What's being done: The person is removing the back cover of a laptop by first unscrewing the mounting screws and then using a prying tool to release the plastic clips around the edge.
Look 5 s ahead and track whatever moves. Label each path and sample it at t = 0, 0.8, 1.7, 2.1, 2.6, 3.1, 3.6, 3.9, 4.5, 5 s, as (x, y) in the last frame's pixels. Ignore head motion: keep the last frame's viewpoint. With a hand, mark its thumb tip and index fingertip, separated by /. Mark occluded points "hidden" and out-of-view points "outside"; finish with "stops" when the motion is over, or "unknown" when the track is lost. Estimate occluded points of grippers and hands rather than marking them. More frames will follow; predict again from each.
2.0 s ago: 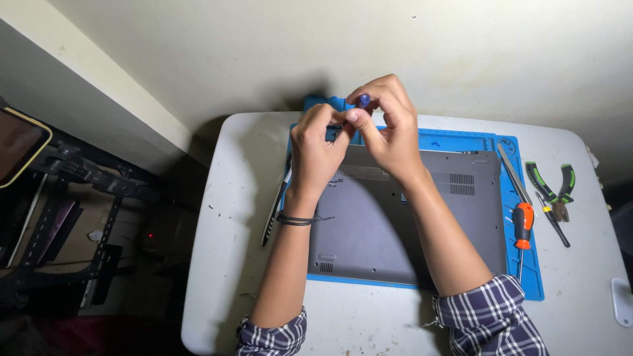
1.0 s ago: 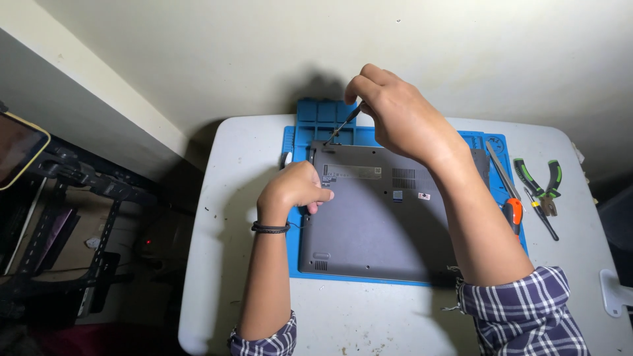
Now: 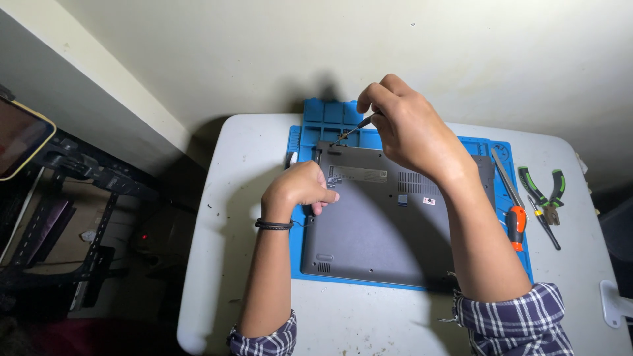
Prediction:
thin black screwdriver with blue cap: (363, 124) (374, 125) (351, 133) (348, 133) (368, 126) (362, 128) (404, 144) (429, 168) (482, 175) (507, 170)
left hand: (329, 200)/(324, 208) (330, 200)/(324, 208) (328, 201)/(324, 207) (328, 201)/(324, 207) (322, 186)/(318, 196) (324, 177)/(316, 189) (329, 159)/(335, 161) (374, 172)/(378, 171) (396, 188)/(401, 183) (415, 199)/(423, 176)
right hand: (373, 118)/(366, 110) (385, 121)/(384, 107) (368, 128)/(361, 130) (362, 129)/(365, 114) (382, 124)/(379, 117) (378, 127)/(375, 122) (421, 142)/(424, 135) (439, 165)/(445, 161) (470, 171)/(478, 165) (491, 162)/(500, 157)

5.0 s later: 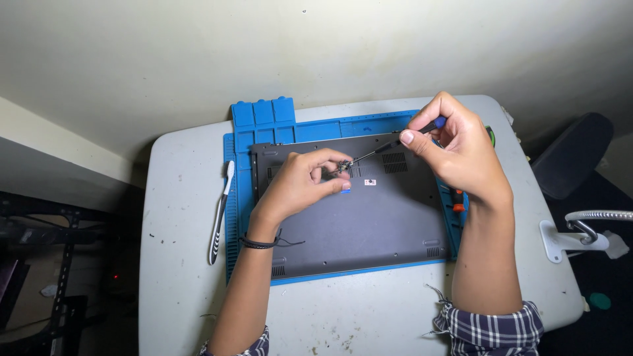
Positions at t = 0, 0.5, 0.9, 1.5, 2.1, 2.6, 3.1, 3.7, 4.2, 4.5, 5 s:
gray laptop: (350, 204) (350, 204) (349, 203) (351, 203) (350, 203) (348, 186) (368, 194) (360, 177) (352, 196) (352, 202) (351, 208)
thin black screwdriver with blue cap: (392, 144) (391, 175) (459, 209) hidden hidden (419, 239) stops
left hand: (346, 185)/(350, 161) (349, 173)/(359, 154) (301, 163)/(296, 145) (275, 176)/(251, 161) (270, 176)/(248, 163) (254, 169)/(226, 141) (229, 191)/(216, 160) (228, 165)/(253, 148) (245, 164)/(248, 152) (254, 171)/(241, 149) (254, 173)/(242, 149)
right hand: (403, 135)/(411, 129) (389, 178)/(397, 180) (452, 197)/(454, 197) (446, 193)/(448, 185) (411, 166)/(431, 182) (439, 145)/(449, 161) (521, 159)/(481, 137) (480, 141)/(457, 129) (426, 151)/(436, 136) (413, 158)/(434, 151) (409, 164)/(432, 155)

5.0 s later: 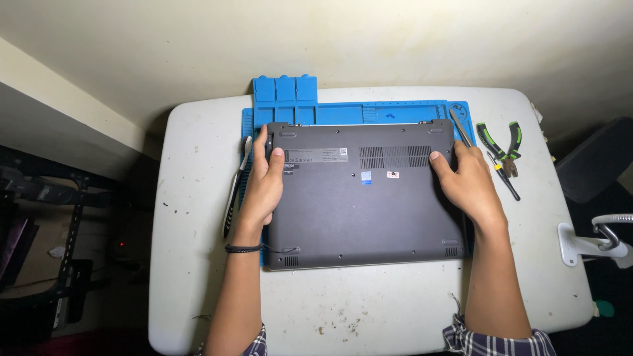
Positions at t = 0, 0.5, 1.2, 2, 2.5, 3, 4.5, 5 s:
gray laptop: (365, 194) (363, 197) (363, 195) (363, 195) (362, 197) (367, 198) (387, 180) (390, 180)
left hand: (275, 148)/(263, 123) (272, 151)/(260, 127) (271, 159)/(262, 132) (298, 180)/(270, 153) (299, 180)/(270, 157) (299, 173)/(272, 153) (285, 187)/(298, 169) (300, 175)/(292, 176)
right hand: (433, 152)/(456, 146) (423, 159)/(453, 149) (347, 273)/(327, 219) (358, 272)/(336, 214) (415, 193)/(452, 172) (437, 186)/(453, 157) (497, 175)/(493, 169) (471, 177)/(470, 174)

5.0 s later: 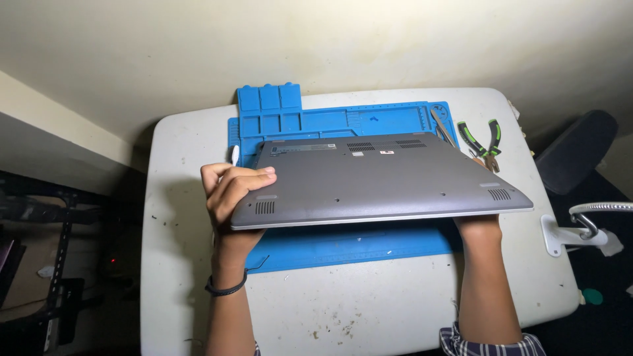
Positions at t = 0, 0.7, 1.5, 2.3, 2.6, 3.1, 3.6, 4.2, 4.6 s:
gray laptop: (371, 181) (364, 179) (362, 179) (362, 178) (360, 178) (356, 177) (356, 170) (354, 174) (350, 172)
flat metal prying tool: (444, 132) (446, 135) (453, 170) (376, 216) (357, 219) (313, 215) (270, 212) (295, 211) (304, 208)
left hand: (283, 180)/(275, 182) (299, 217)/(268, 188) (289, 220)/(267, 187) (289, 220)/(268, 189) (281, 216)/(269, 191) (286, 225)/(261, 186) (292, 205)/(245, 190) (289, 211)/(243, 187) (265, 214)/(239, 183)
right hand: (452, 174)/(452, 171) (472, 183)/(470, 171) (481, 173)/(461, 169) (455, 199)/(398, 207) (419, 196)/(395, 217) (332, 221)/(336, 199) (343, 192)/(318, 202) (363, 203)/(341, 207) (378, 206)/(339, 198)

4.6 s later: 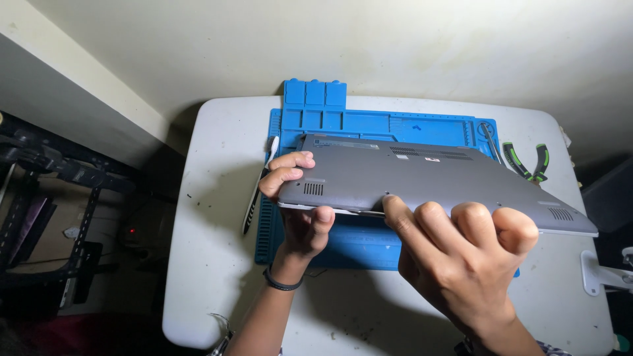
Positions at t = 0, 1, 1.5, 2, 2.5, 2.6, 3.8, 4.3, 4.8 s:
flat metal prying tool: (388, 214) (433, 219) (438, 219) (457, 221) (476, 209) (475, 211) (454, 229) (453, 233) (448, 233)
left hand: (324, 211)/(296, 177) (331, 209)/(297, 182) (331, 217)/(294, 183) (329, 216)/(296, 192) (329, 214)/(293, 188) (327, 218)/(293, 188) (330, 214)/(296, 186) stops
right hand: (446, 221)/(398, 206) (478, 216)/(433, 198) (488, 219)/(438, 198) (458, 212)/(461, 198) (463, 212)/(479, 192) (459, 213)/(478, 192) (457, 228)/(463, 219) (474, 233)/(474, 229) (461, 223)/(465, 227)

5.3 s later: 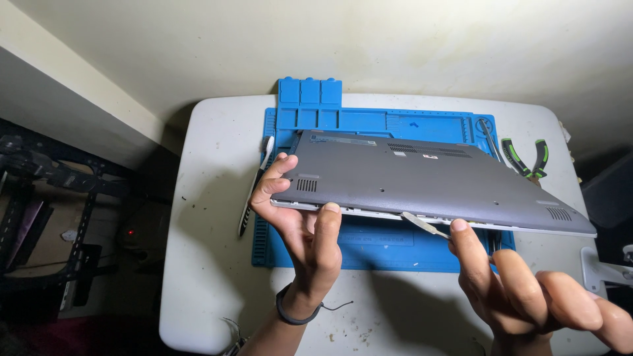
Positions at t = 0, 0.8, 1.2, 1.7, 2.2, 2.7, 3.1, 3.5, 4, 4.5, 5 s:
gray laptop: (412, 179) (414, 178) (420, 178) (426, 174) (428, 171) (429, 171) (431, 170) (429, 171) (427, 174) (427, 172) (433, 168)
flat metal prying tool: (443, 233) (440, 233) (427, 228) (432, 213) (415, 207) (403, 196) (362, 192) (341, 189) (331, 194) (445, 205) (472, 199)
left hand: (325, 216)/(289, 189) (327, 213)/(291, 185) (332, 210)/(297, 191) (352, 201)/(306, 176) (355, 196)/(305, 170) (358, 194)/(308, 165) (326, 192)/(310, 162) (308, 191)/(303, 155) (305, 193)/(289, 150) (337, 190)/(300, 159) (336, 188)/(303, 163)
right hand: (471, 237)/(463, 227) (454, 233)/(459, 224) (453, 238)/(448, 220) (494, 231)/(448, 207) (483, 243)/(440, 210) (478, 224)/(416, 183) (411, 198)/(377, 181) (394, 203)/(356, 174) (372, 200)/(343, 177) (516, 234)/(456, 190) (541, 224)/(481, 179)

